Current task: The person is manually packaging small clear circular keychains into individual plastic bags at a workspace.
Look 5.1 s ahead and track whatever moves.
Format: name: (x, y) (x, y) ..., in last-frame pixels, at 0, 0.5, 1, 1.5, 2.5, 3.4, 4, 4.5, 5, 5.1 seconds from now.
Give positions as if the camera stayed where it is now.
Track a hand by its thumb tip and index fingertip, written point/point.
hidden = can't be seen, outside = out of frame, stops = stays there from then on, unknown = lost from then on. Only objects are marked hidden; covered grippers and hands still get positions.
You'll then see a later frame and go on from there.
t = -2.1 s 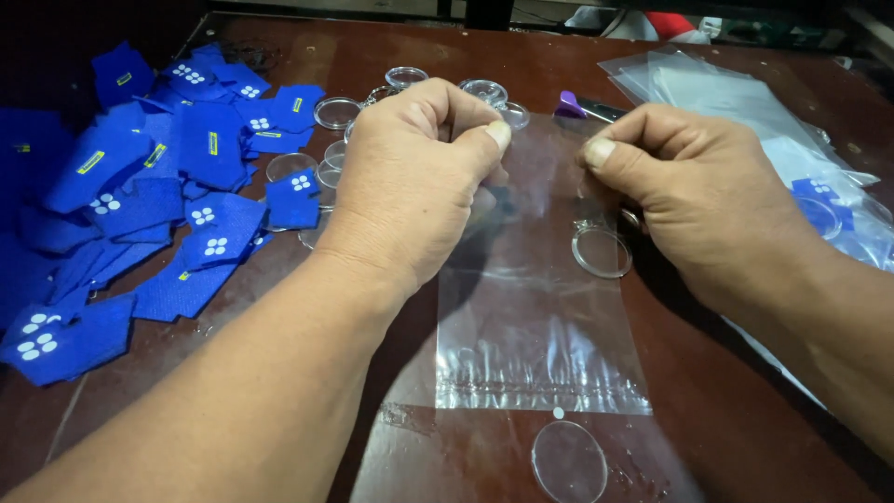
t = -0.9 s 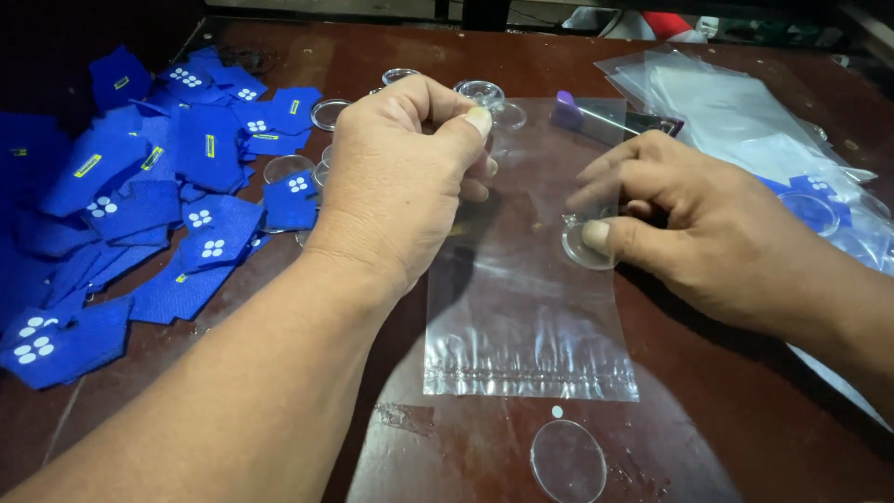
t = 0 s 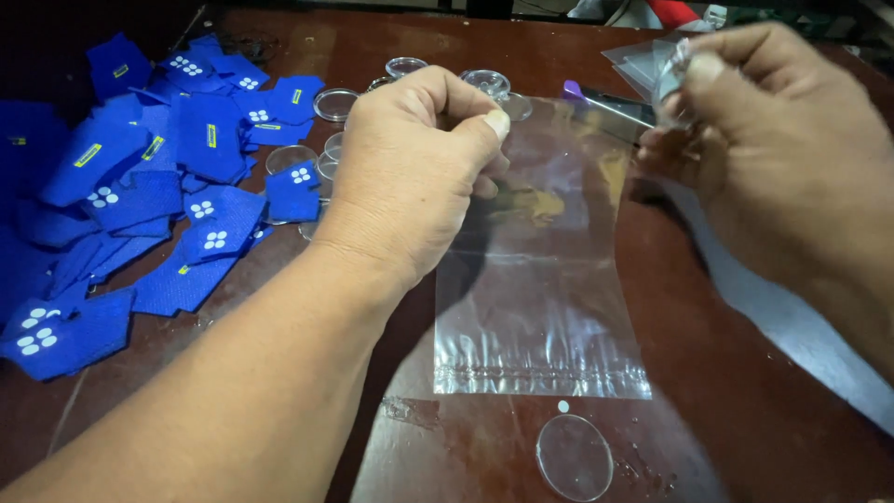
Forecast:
clear round keychain with metal ring: (679, 81) (604, 49) (583, 88) (577, 100) (574, 93) (663, 50) (685, 107) (632, 88) (618, 58) (604, 69)
right hand: (694, 60)/(689, 66) (587, 62)/(598, 52) (579, 85)/(565, 74) (566, 99)/(553, 90) (559, 89)/(542, 85) (680, 23)/(649, 28) (680, 90)/(672, 67) (612, 100)/(611, 79) (613, 41)/(615, 36) (606, 62)/(603, 41)

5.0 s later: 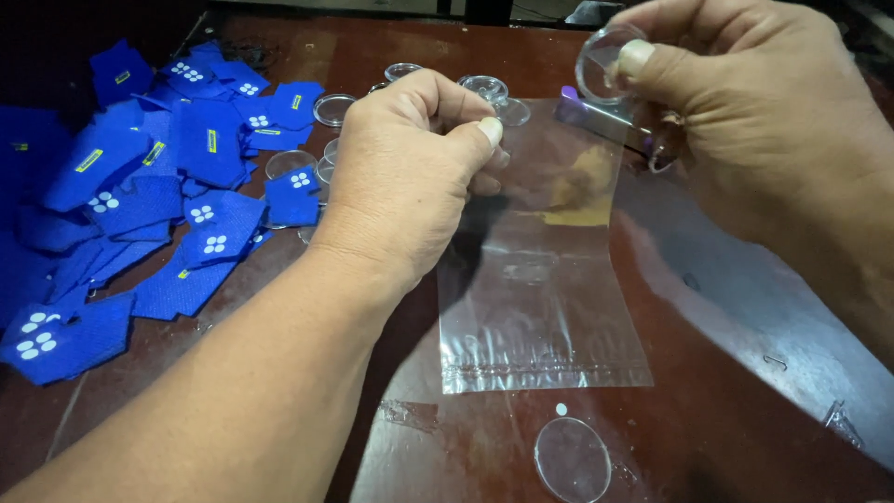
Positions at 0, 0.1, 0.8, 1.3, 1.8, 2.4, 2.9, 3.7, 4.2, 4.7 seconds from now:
clear plastic bag: (539, 251) (538, 253) (536, 266) (536, 264) (531, 264) (530, 264) (530, 265) (528, 268) stops
clear round keychain with metal ring: (612, 64) (598, 74) (575, 82) (558, 104) (569, 69) (554, 114) (560, 110) (578, 80) (555, 130) (574, 85)
left hand: (492, 129)/(493, 133) (492, 129)/(493, 133) (500, 139)/(498, 139) (499, 140)/(499, 138) (503, 142)/(498, 144) (499, 139)/(499, 144) (500, 136)/(500, 138) (500, 142)/(501, 144) (503, 123)/(503, 138) (514, 107)/(489, 153)
right hand: (607, 47)/(609, 43) (601, 67)/(597, 47) (578, 71)/(577, 57) (564, 91)/(557, 78) (567, 60)/(569, 38) (552, 99)/(549, 83) (556, 94)/(559, 82) (582, 63)/(576, 52) (555, 113)/(543, 102) (577, 69)/(573, 55)

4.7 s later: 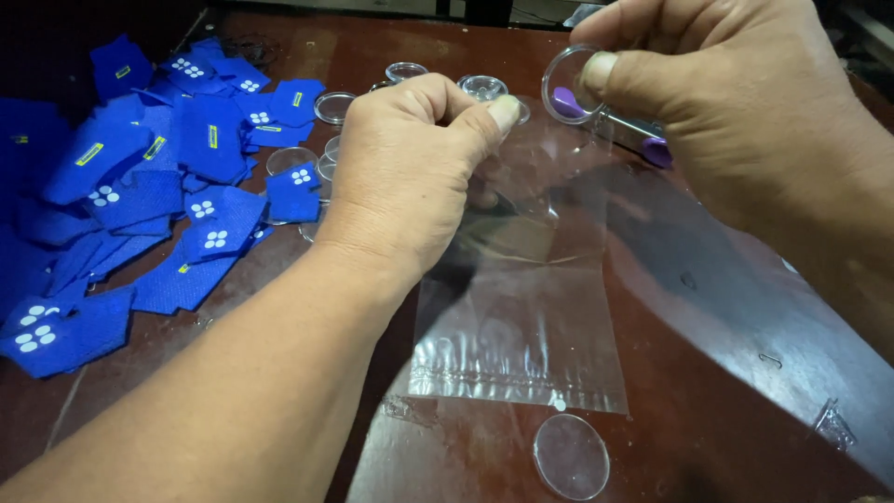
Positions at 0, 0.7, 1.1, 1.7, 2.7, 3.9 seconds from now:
clear plastic bag: (522, 263) (523, 258) (523, 254) (523, 248) (532, 239) (527, 247)
clear round keychain with metal ring: (576, 84) (610, 191) (610, 194) (605, 177) (612, 185) (721, 12)
left hand: (515, 105)/(490, 150) (504, 106)/(489, 146) (503, 100)/(490, 139) (503, 127)/(496, 120) (492, 122)/(490, 133) (497, 122)/(502, 137)
right hand: (578, 68)/(574, 55) (611, 98)/(591, 79) (597, 226)/(579, 192) (585, 196)/(593, 165) (594, 196)/(623, 185) (663, 59)/(705, 38)

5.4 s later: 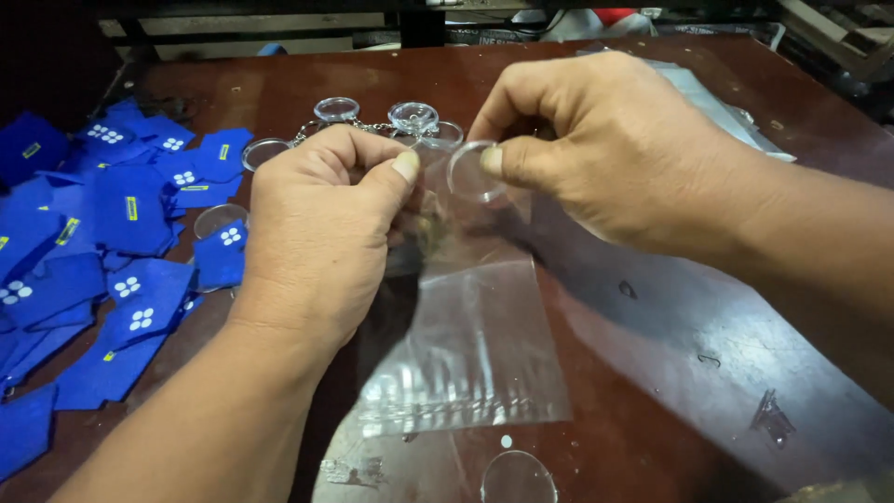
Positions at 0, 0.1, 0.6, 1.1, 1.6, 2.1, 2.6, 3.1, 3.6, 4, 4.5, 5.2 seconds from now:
clear plastic bag: (465, 286) (465, 283) (462, 284) (456, 290) (459, 285) (463, 285) (467, 285) (459, 283) (454, 288) (461, 287) (458, 269) (443, 271)
clear round keychain with metal ring: (478, 172) (476, 148) (475, 149) (471, 184) (478, 124) (478, 185) (474, 198) (477, 148) (469, 171) (488, 191) (452, 187) (479, 190)
left hand: (413, 158)/(416, 178) (413, 166)/(419, 181) (413, 169)/(419, 182) (419, 164)/(422, 177) (419, 168)/(425, 181) (419, 168)/(424, 174) (418, 165)/(424, 175) (416, 157)/(416, 176) (419, 159)/(420, 177) (416, 161)/(424, 179) (398, 143)/(400, 159) (391, 142)/(390, 160)
right hand: (484, 157)/(475, 168) (477, 136)/(473, 148) (468, 132)/(467, 141) (465, 168)/(460, 178) (478, 107)/(471, 122) (469, 166)/(465, 186) (470, 177)/(455, 195) (479, 123)/(465, 132) (470, 143)/(458, 154) (480, 171)/(462, 171) (562, 165)/(542, 161) (486, 199)/(501, 196)

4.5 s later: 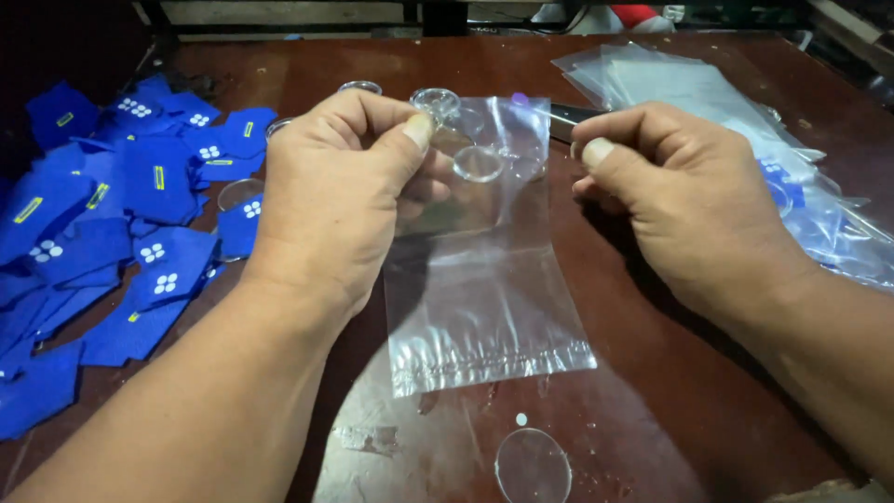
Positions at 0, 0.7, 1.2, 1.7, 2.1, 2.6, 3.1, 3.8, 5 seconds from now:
clear round keychain with metal ring: (478, 165) (504, 169) (524, 172) (566, 145) (583, 132) (570, 96) (471, 83) (482, 110) (491, 60)
left hand: (426, 119)/(428, 134) (419, 118)/(418, 135) (424, 121)/(420, 140) (418, 126)/(426, 136) (418, 126)/(426, 136) (420, 131)/(428, 141) (428, 124)/(427, 144) (428, 128)/(431, 148) (436, 137)/(433, 148)
right hand: (589, 149)/(568, 145) (509, 183)/(523, 181) (504, 197)/(525, 159) (558, 149)/(572, 157) (578, 128)/(577, 121) (574, 93)/(580, 93) (473, 65)/(463, 78) (490, 83)/(467, 87) (511, 52)/(515, 83)

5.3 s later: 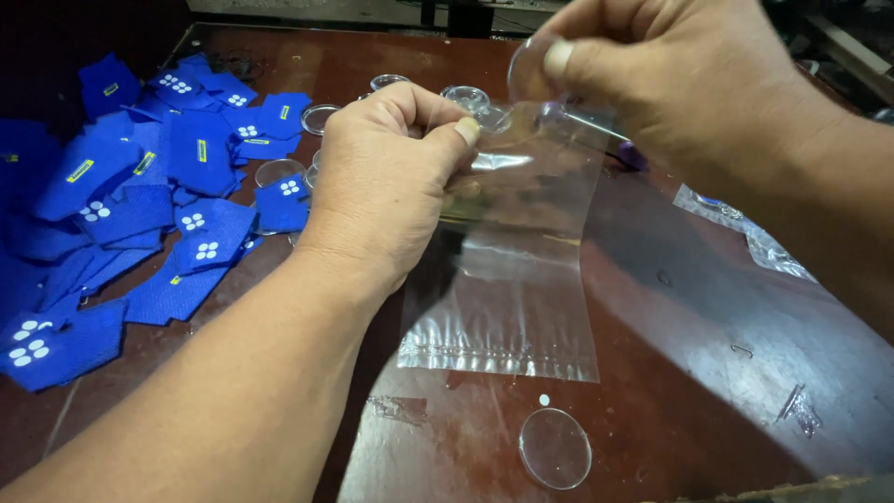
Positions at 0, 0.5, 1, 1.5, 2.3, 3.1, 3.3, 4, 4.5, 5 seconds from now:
clear plastic bag: (508, 245) (506, 244) (500, 241) (498, 265) (491, 259) (503, 248) stops
clear round keychain with metal ring: (539, 73) (544, 62) (538, 75) (528, 121) (532, 73) (517, 110) (515, 131) (523, 101) (533, 75) (533, 111)
left hand: (474, 128)/(470, 140) (470, 120)/(466, 136) (471, 123)/(468, 140) (470, 127)/(473, 144) (476, 133)/(469, 147) (482, 141)/(471, 143) (479, 143)/(474, 146) (491, 139)/(470, 143) stops
right hand: (543, 60)/(525, 81) (536, 60)/(535, 47) (531, 74)/(525, 90) (528, 107)/(511, 110) (536, 56)/(522, 83) (506, 95)/(508, 86) (518, 112)/(516, 115) (526, 80)/(512, 85) (542, 58)/(533, 75) (535, 92)/(518, 98)

